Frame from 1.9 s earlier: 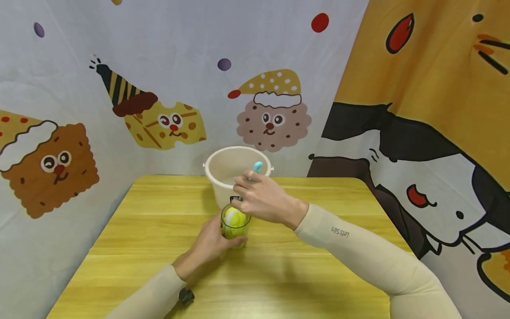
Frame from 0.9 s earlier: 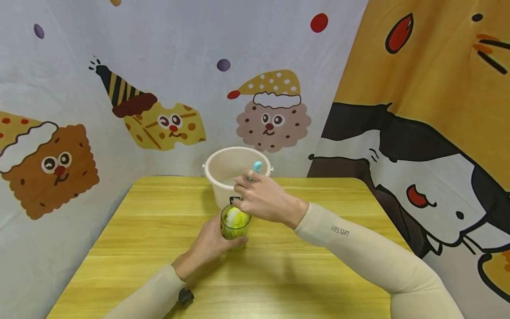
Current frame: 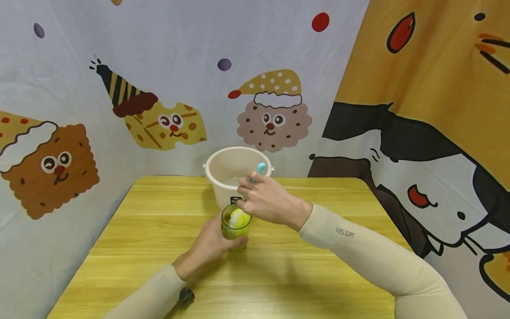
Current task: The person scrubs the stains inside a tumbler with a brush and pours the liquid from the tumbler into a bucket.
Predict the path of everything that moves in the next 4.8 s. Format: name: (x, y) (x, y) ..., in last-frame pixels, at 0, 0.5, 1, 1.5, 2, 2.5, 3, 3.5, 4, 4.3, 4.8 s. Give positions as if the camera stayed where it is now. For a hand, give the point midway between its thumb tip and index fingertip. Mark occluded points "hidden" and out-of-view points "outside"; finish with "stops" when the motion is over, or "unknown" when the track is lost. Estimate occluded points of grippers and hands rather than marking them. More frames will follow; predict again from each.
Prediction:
sponge brush with light blue handle: (249, 195) (249, 195) (250, 195) (250, 196) (246, 198) (243, 197) stops
right hand: (246, 203) (246, 204) (247, 205) (247, 206) (242, 207) (239, 205) (236, 202) stops

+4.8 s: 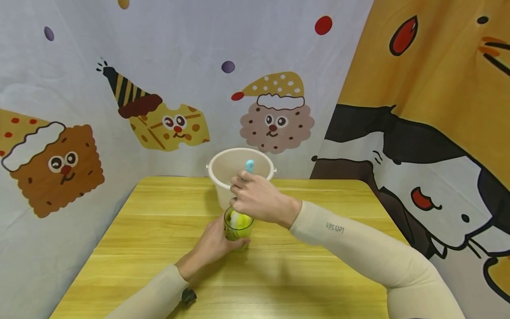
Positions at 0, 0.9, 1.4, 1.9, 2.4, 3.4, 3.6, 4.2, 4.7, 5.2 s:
right hand: (241, 201) (250, 201) (250, 208) (248, 207) (247, 202) (241, 210) (243, 208) (247, 204) (251, 205) (252, 208)

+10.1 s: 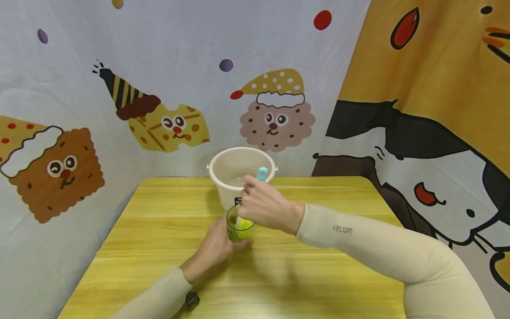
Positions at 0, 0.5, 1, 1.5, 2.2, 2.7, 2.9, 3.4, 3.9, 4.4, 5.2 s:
sponge brush with light blue handle: (252, 200) (255, 199) (258, 201) (263, 203) (268, 205) (263, 204) (259, 202) (257, 201) (255, 202) (250, 204) (247, 202)
right hand: (250, 208) (255, 208) (255, 213) (256, 212) (261, 211) (260, 207) (258, 207) (256, 207) (253, 210) (244, 213) (244, 209)

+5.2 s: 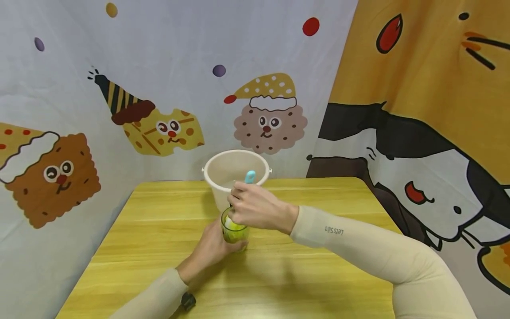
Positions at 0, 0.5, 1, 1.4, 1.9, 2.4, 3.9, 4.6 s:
right hand: (238, 210) (239, 208) (242, 207) (243, 208) (244, 210) (242, 213) (242, 206) (247, 204)

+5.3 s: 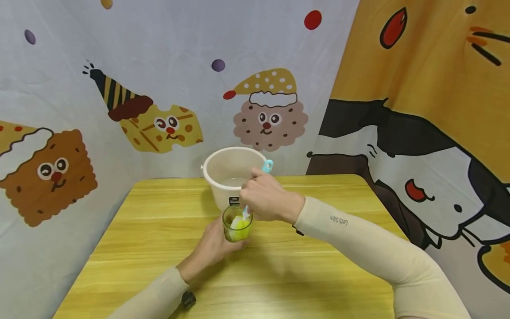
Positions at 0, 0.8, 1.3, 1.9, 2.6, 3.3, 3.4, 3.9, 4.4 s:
sponge brush with light blue handle: (252, 197) (258, 197) (262, 196) (264, 197) (265, 195) (267, 194) (267, 193) (270, 195) (272, 196)
right hand: (249, 212) (252, 209) (255, 208) (256, 207) (257, 206) (258, 204) (258, 204) (260, 204) (262, 206)

